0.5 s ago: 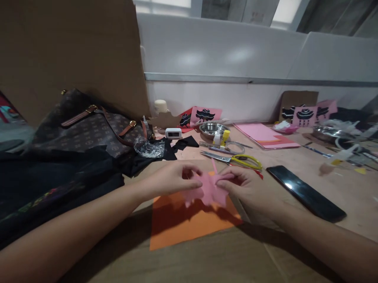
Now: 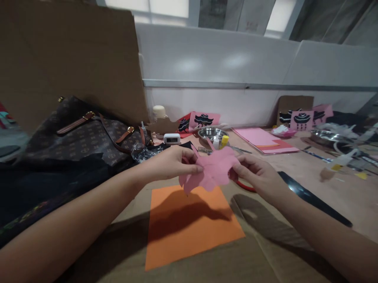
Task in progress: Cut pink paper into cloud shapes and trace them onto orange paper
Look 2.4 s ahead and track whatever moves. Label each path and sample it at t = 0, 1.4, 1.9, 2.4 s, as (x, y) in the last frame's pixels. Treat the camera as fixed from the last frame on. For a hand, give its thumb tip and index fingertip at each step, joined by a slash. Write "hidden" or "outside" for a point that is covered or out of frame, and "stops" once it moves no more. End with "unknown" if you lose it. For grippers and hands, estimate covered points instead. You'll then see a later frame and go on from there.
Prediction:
pink paper cutout: (211, 170) (208, 189) (196, 164) (196, 160)
left hand: (204, 169)/(199, 174) (206, 182)/(204, 180) (189, 159)/(188, 161) (188, 155)/(188, 156)
right hand: (230, 165)/(227, 171) (221, 180)/(222, 184) (297, 279)/outside outside

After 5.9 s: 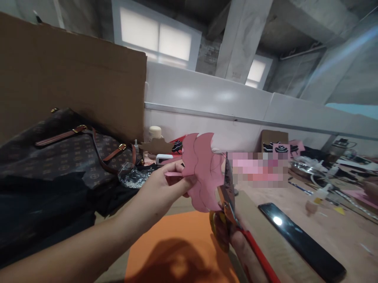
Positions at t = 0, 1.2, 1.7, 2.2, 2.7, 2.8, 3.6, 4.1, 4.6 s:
left hand: (203, 175)/(190, 180) (202, 174)/(191, 176) (200, 173)/(188, 177) (198, 173)/(188, 176) (198, 173)/(188, 176) (198, 173)/(188, 177) (196, 172)/(188, 176) stops

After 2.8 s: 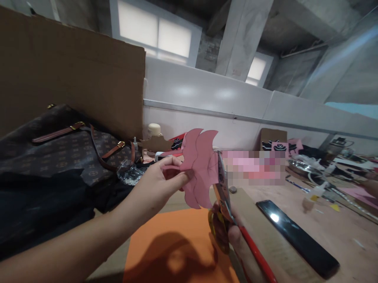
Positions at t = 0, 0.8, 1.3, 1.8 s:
right hand: (214, 221)/(208, 210) (214, 224)/(207, 212) (216, 224)/(208, 210) (226, 228)/(210, 217)

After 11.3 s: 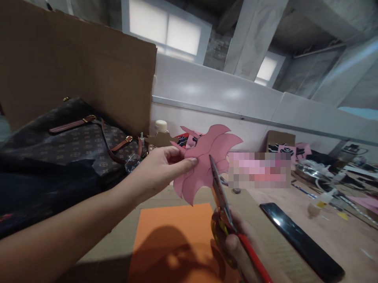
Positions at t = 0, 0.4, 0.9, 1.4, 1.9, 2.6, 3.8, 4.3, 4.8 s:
pink paper cutout: (204, 162) (204, 161) (204, 160) (204, 161) (204, 161) (203, 160) (202, 161) (192, 144) (207, 230)
red and yellow handled scissors: (227, 220) (227, 220) (226, 220) (225, 221) (225, 221) (224, 222) (224, 222) (233, 215) (255, 204)
left hand: (201, 162)/(195, 166) (199, 162)/(195, 165) (197, 162)/(194, 164) (197, 160)/(194, 162) (196, 159)/(193, 164) (199, 158)/(194, 163) (199, 159)/(195, 164) (188, 144)/(187, 151) (204, 222)/(194, 228)

